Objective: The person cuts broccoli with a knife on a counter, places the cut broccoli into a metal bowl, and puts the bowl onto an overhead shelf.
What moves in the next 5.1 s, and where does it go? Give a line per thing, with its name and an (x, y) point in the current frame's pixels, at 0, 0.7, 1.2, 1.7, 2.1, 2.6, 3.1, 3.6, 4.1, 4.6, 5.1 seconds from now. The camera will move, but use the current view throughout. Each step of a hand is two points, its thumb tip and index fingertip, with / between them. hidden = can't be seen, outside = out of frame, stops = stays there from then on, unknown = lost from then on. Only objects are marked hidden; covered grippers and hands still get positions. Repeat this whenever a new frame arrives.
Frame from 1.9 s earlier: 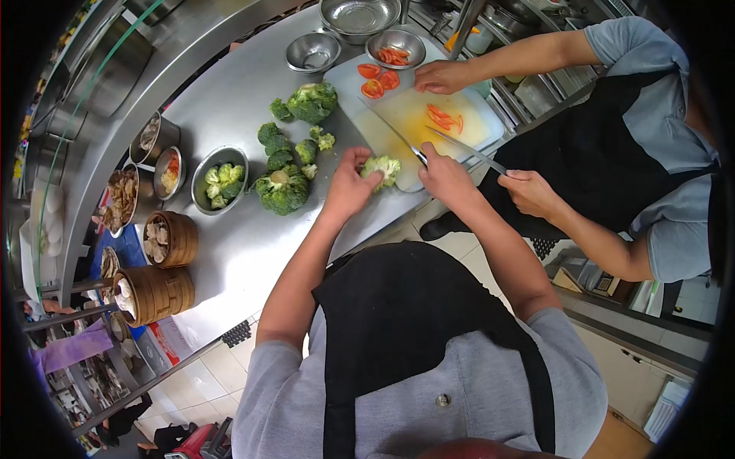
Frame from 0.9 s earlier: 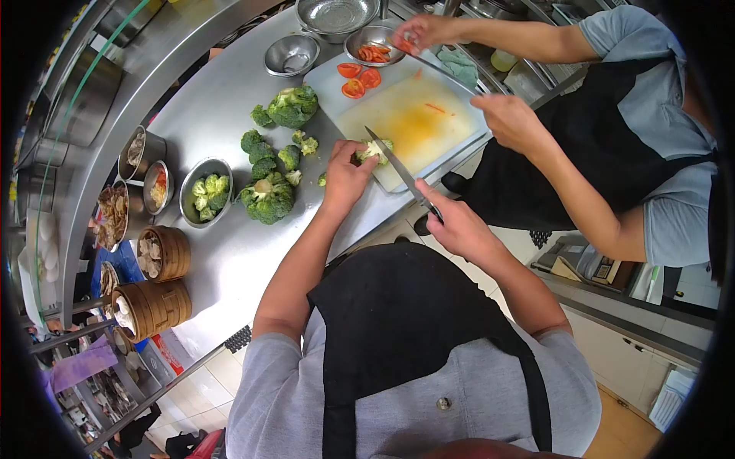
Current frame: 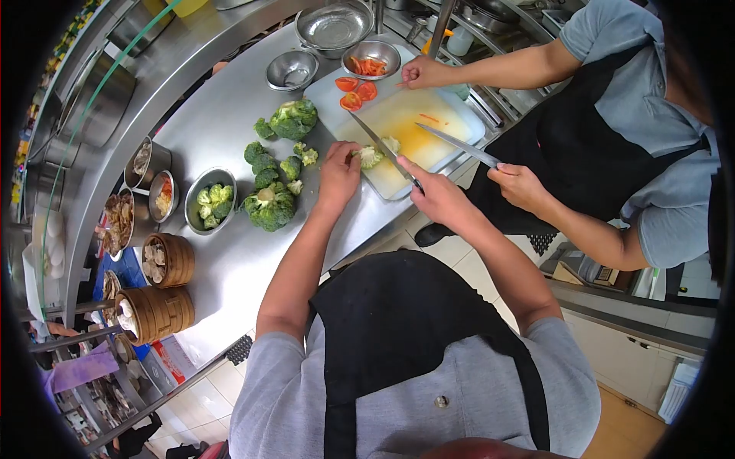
black-handled chef's knife: (389, 155) (393, 172) (370, 156) (374, 150) (400, 142) (411, 158) (388, 187) (387, 199) (398, 209) (411, 170) (406, 204)
small pale broccoli chunk: (372, 156) (375, 155) (375, 154) (377, 157) (390, 151) (331, 153) hidden hidden hidden hidden hidden
large broccoli head with cut stem: (270, 207) (270, 207) (270, 207) (270, 207) (270, 207) (270, 207) (277, 202) (271, 205) (273, 205) (279, 213) (326, 186)
left hand: (356, 158)/(358, 148) (371, 160)/(364, 152) (372, 166)/(361, 159) (369, 178)/(360, 169) (397, 155)/(385, 126) (340, 165)/(324, 141) (287, 215)/(270, 196) (275, 223)/(250, 210) (279, 222)/(261, 210) (284, 234)/(267, 215) (318, 199)/(305, 181)
right hand: (418, 192)/(402, 156) (421, 219)/(407, 179) (403, 191)/(384, 157) (405, 186)/(387, 153) (423, 180)/(414, 140) (433, 201)/(427, 161) (418, 218)/(405, 182) (415, 227)/(402, 195) (423, 234)/(417, 224) (411, 186)/(408, 182) (440, 235)/(415, 192)

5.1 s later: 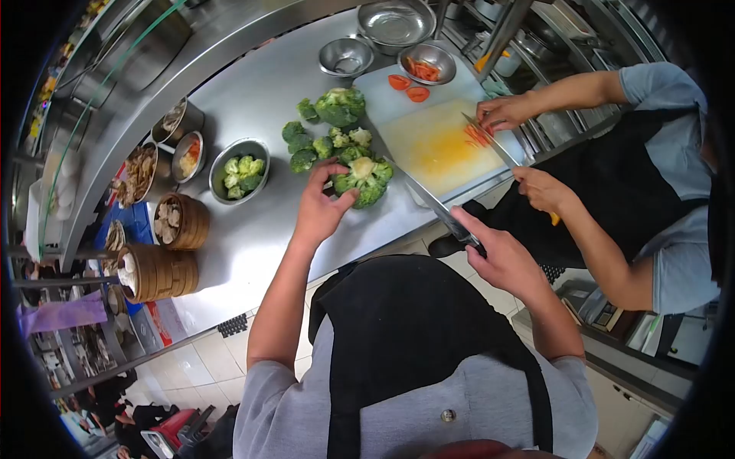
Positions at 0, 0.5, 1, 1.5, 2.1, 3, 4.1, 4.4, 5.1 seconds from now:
black-handled chef's knife: (444, 215) (423, 223) (420, 217) (415, 214) (418, 204) (415, 222) (413, 229) (420, 231) (419, 225)
large broccoli head with cut stem: (363, 180) (373, 177) (378, 176) (380, 177) (379, 178) (381, 181) (381, 184) (383, 182) (379, 177)
left hand: (355, 191)/(345, 171) (368, 190)/(354, 170) (375, 188)/(356, 171) (377, 195)/(361, 176) (377, 186)/(357, 176) (364, 184)/(356, 174) (324, 178)/(317, 163) (375, 204)/(363, 181) (370, 195)/(356, 173)
right hand: (471, 252)/(456, 204) (459, 261)/(437, 224) (451, 261)/(434, 219) (452, 259)/(432, 217) (461, 228)/(432, 202) (445, 251)/(423, 214) (442, 265)/(426, 226) (452, 273)/(434, 232) (453, 263)/(426, 229)

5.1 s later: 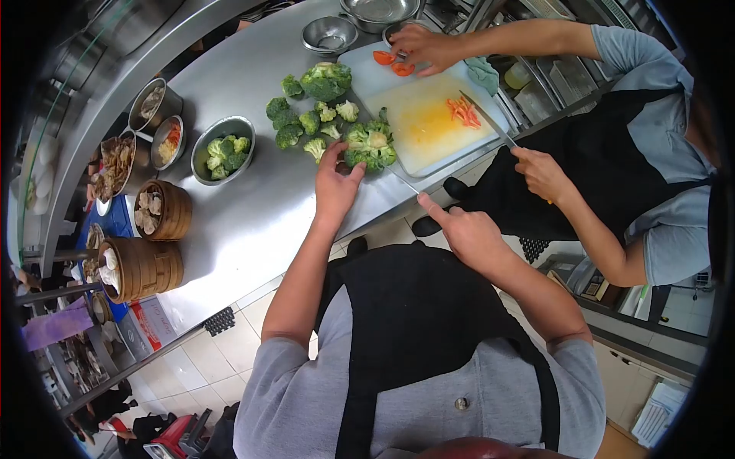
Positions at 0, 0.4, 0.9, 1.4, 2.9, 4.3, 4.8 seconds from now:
black-handled chef's knife: (416, 190) (412, 185) (406, 183) (405, 170) (436, 195) (397, 176) (414, 167)
left hand: (363, 164)/(346, 144) (360, 160)/(342, 140) (362, 165)/(346, 145) (361, 170)/(350, 154) (355, 152)/(366, 125) (361, 166)/(345, 156) (355, 165)/(341, 155)
right hand: (452, 228)/(423, 194) (450, 223)/(422, 186) (446, 227)/(418, 185) (448, 200)/(416, 173) (474, 235)/(451, 197) (434, 209)/(406, 175) (448, 187)/(412, 161)

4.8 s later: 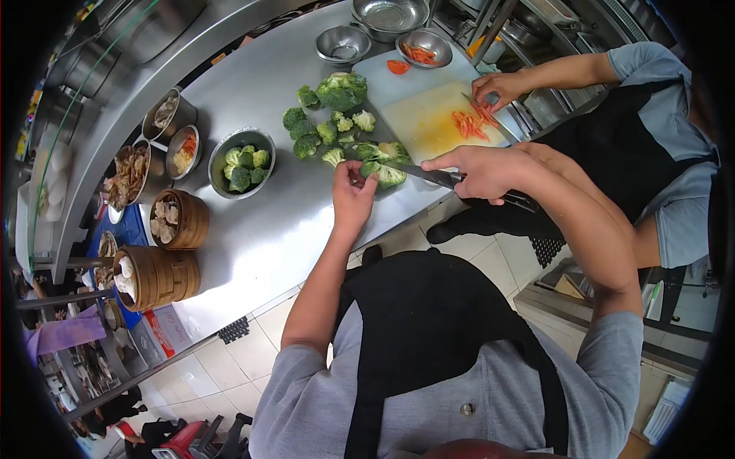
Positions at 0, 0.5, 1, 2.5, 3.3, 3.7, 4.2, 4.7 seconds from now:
black-handled chef's knife: (434, 176) (423, 186) (433, 177) (448, 177) (444, 175) (439, 194) (429, 188) (431, 192)
broccoli floret: hidden hidden hidden hidden (373, 168) (375, 169) (356, 172) (302, 136)
left hand: (374, 174)/(360, 165) (375, 175)/(359, 165) (368, 180)/(356, 165) (379, 174)/(366, 163) (382, 174)/(370, 157) (380, 175)/(368, 159) (350, 176)/(348, 161) (313, 145)/(296, 122)
right hand: (467, 195)/(431, 170) (460, 205)/(421, 179) (467, 191)/(423, 170) (472, 195)/(429, 164) (471, 186)/(430, 164) (465, 210)/(434, 180) (454, 212)/(423, 180) (466, 226)/(442, 192)

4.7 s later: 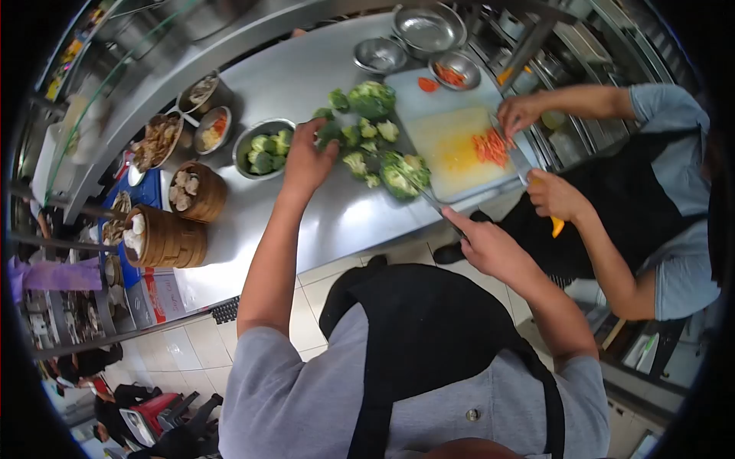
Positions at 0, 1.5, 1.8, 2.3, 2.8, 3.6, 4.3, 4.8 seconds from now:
black-handled chef's knife: (438, 205) (433, 209) (436, 205) (439, 202) (429, 195) (424, 188) (441, 210) (441, 197)
large broccoli head with cut stem: (405, 176) (392, 162) (397, 164) (400, 163) (401, 162) (396, 160) (406, 169) (401, 161)
broccoli floret: (327, 134) (286, 141) stops
left hand: (335, 144)/(323, 121) (390, 179)/(378, 155) (394, 182)/(383, 157) (401, 183)/(388, 158) (398, 183)/(387, 160) (335, 161)/(337, 150) (396, 159)/(409, 142) (398, 167)/(387, 142)
right hand: (467, 243)/(449, 207) (461, 259)/(448, 214) (463, 251)/(447, 208) (468, 251)/(448, 207) (460, 240)/(438, 199) (445, 228)/(431, 191) (468, 253)/(453, 215) (468, 246)/(458, 208)

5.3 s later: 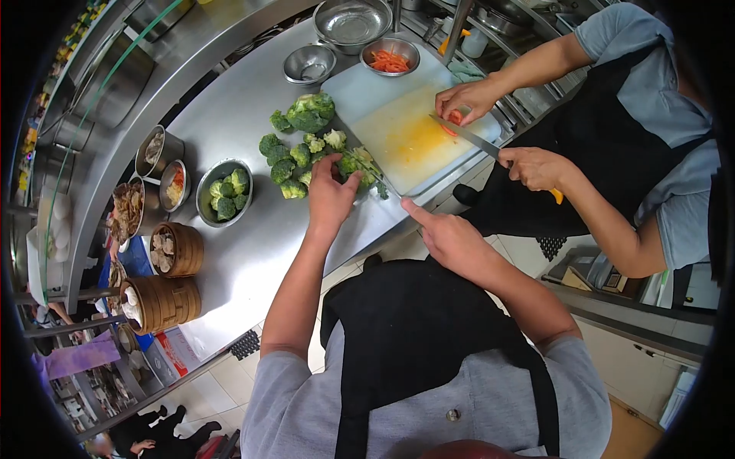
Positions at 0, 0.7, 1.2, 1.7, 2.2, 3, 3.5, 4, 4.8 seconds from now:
black-handled chef's knife: (396, 194) (379, 177) (371, 188) (367, 188) (398, 196) (397, 211) (389, 209) (371, 190) (379, 192)
large broccoli head with cut stem: (358, 169) (355, 174) (347, 191) (347, 191) (347, 191) (352, 182) (352, 182) (352, 176) (343, 176)
broccoli floret: hidden hidden hidden hidden hidden hidden hidden (334, 184) (237, 190)
left hand: (359, 175)/(338, 157) (343, 172)/(332, 164) (307, 171)/(322, 161) (325, 173)/(338, 168) (248, 190)/(231, 174) (350, 191)/(333, 177) (350, 189)/(333, 175) (346, 186)/(330, 172) (248, 196)/(230, 186)
right hand: (429, 236)/(409, 199) (405, 210)/(384, 176) (407, 223)/(385, 187) (405, 221)/(378, 186) (433, 227)/(409, 192) (435, 249)/(408, 212) (428, 248)/(400, 212) (405, 220)/(379, 189) (403, 213)/(381, 182)

